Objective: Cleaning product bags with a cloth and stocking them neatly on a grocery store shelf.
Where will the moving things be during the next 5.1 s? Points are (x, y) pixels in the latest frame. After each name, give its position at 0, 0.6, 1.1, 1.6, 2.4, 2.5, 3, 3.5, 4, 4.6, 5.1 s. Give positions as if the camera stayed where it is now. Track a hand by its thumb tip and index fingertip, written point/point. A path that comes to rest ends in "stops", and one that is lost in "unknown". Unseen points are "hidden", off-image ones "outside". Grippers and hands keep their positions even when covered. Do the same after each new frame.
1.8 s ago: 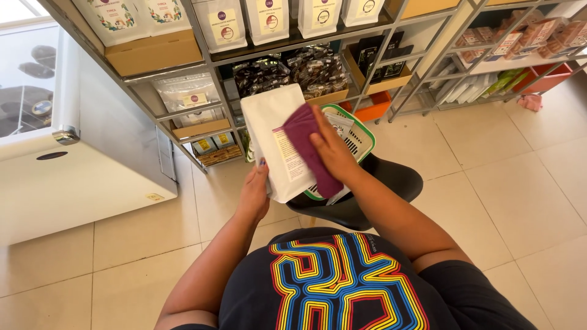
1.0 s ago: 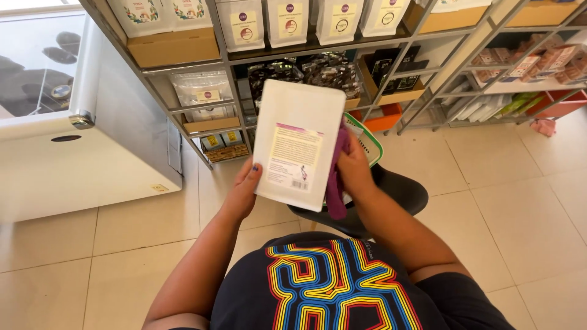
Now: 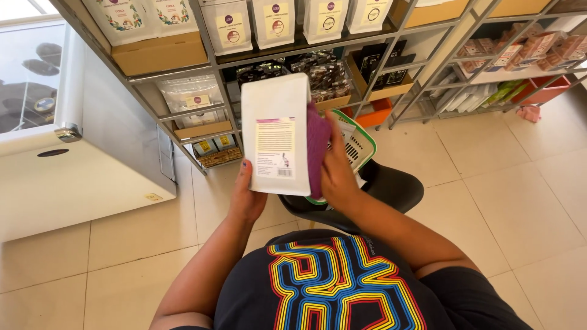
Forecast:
white product pouch with floral label: (276, 136) (275, 140) (252, 125) (238, 143) (185, 132) (187, 123) (140, 57) (120, 35) (128, 44) stops
purple cloth: (317, 147) (315, 160) (318, 173) (291, 188) (242, 160) (242, 155) (197, 95) (177, 71) (182, 76) stops
left hand: (246, 162)/(262, 148) (241, 161)/(257, 151) (227, 158)/(243, 141) (233, 185)/(224, 162) (190, 164)/(175, 151) (188, 157)/(175, 147) (149, 104)/(126, 88) (167, 107)/(158, 79) (170, 112)/(165, 87) stops
right hand: (313, 154)/(307, 132) (317, 169)/(304, 149) (339, 160)/(318, 143) (296, 166)/(279, 159) (234, 152)/(236, 134) (233, 145)/(235, 133) (188, 83)/(195, 77) (169, 64)/(174, 57) (170, 84)/(182, 63) (170, 84)/(180, 65) (177, 82)/(183, 67)

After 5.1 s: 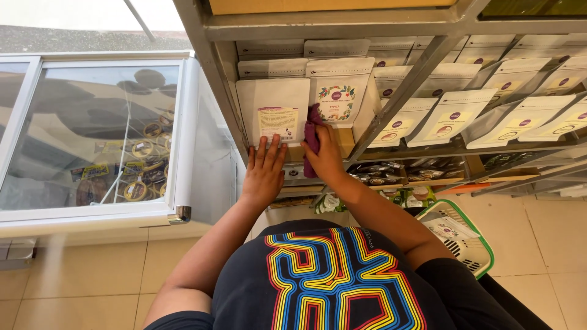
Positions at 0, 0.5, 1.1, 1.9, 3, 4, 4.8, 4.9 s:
white product pouch with floral label: (274, 112) (280, 113) (280, 113) (274, 126) (276, 109) (272, 117) stops
purple cloth: (312, 138) (325, 143) (308, 144) (306, 163) (307, 131) (311, 146) (316, 143) (317, 144)
left hand: (282, 173)/(284, 145) (299, 178)/(298, 147) (291, 162)/(273, 138) (261, 144)/(256, 133) (292, 164)/(295, 147) (282, 168)/(287, 150) (291, 170)/(297, 149) (294, 172)/(299, 149)
right hand: (303, 142)/(313, 126) (320, 154)/(328, 132) (304, 148)/(311, 128) (310, 169)/(311, 154) (296, 117)/(307, 101) (299, 156)/(308, 133) (315, 162)/(318, 135) (317, 163)/(320, 136)

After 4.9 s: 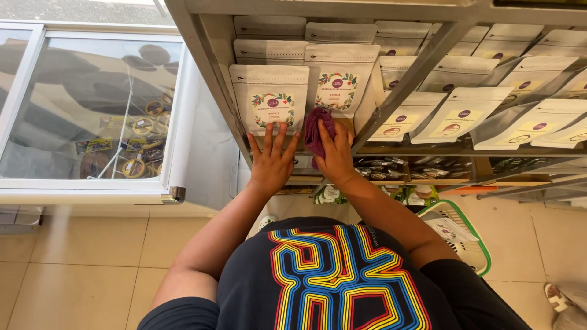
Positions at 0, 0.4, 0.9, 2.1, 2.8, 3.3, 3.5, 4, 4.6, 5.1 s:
purple cloth: (316, 129) (321, 143) (343, 187) (460, 267) (435, 234) (463, 252) (506, 301) outside outside outside
white product pouch with floral label: (449, 230) (449, 230) (449, 230) (449, 230) (427, 204) (444, 245) (438, 275) (361, 302) outside outside
left hand: (291, 157)/(298, 134) (306, 161)/(303, 134) (329, 204)/(327, 177) (453, 283)/(455, 255) (449, 268)/(446, 240) (424, 270)/(412, 244) (416, 284)/(389, 252) (352, 317)/(353, 292) outside outside
right hand: (315, 150)/(320, 121) (319, 163)/(325, 137) (334, 209)/(345, 183) (452, 266)/(463, 244) (437, 222)/(434, 211) (460, 240)/(453, 233) (499, 285)/(489, 272) outside outside outside

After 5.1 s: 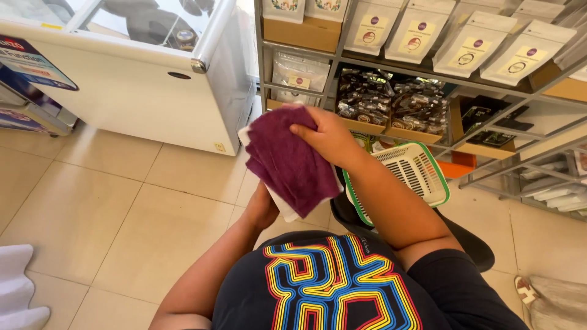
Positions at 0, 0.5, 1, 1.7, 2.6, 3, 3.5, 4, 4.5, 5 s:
purple cloth: (290, 160) (290, 150) (287, 141) (287, 152) (281, 163) (282, 151) (270, 176) (282, 175) (290, 158) (293, 160)
white product pouch with floral label: (280, 172) (275, 169) (277, 166) (280, 166) (286, 154) (274, 166) (279, 149) (281, 149) (282, 165) (276, 160)
left hand: (268, 172)/(288, 164) (264, 171)/(283, 160) (260, 172)/(281, 162) (263, 168)/(284, 160) (272, 181)/(284, 171) (259, 181)/(276, 173) (260, 181)/(268, 166) (270, 184)/(276, 166) (269, 180)/(285, 173) (259, 177)/(278, 168)
right hand: (292, 128)/(284, 108) (294, 156)/(301, 114) (298, 152)/(302, 153) (298, 133)/(294, 136) (265, 210)/(248, 178) (264, 187)/(255, 152) (258, 210)/(245, 174) (265, 206)/(252, 169) (276, 174)/(270, 135) (286, 169)/(284, 135)

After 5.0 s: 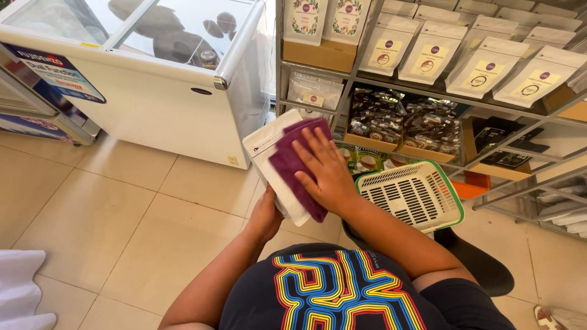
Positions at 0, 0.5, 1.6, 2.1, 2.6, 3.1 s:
purple cloth: (304, 165) (306, 160) (331, 170) (309, 189) (312, 181) (331, 206)
white product pouch with floral label: (287, 167) (295, 177) (296, 164) (272, 158) (276, 168) (293, 174)
left hand: (270, 182)/(289, 175) (281, 191)/(294, 185) (268, 175)/(282, 167) (249, 169)/(260, 161) (249, 173)/(267, 167) (259, 174)/(277, 167)
right hand: (296, 174)/(296, 141) (289, 174)/(295, 135) (330, 163)/(326, 147) (306, 194)/(302, 161) (304, 185)/(298, 156) (320, 161)/(304, 167)

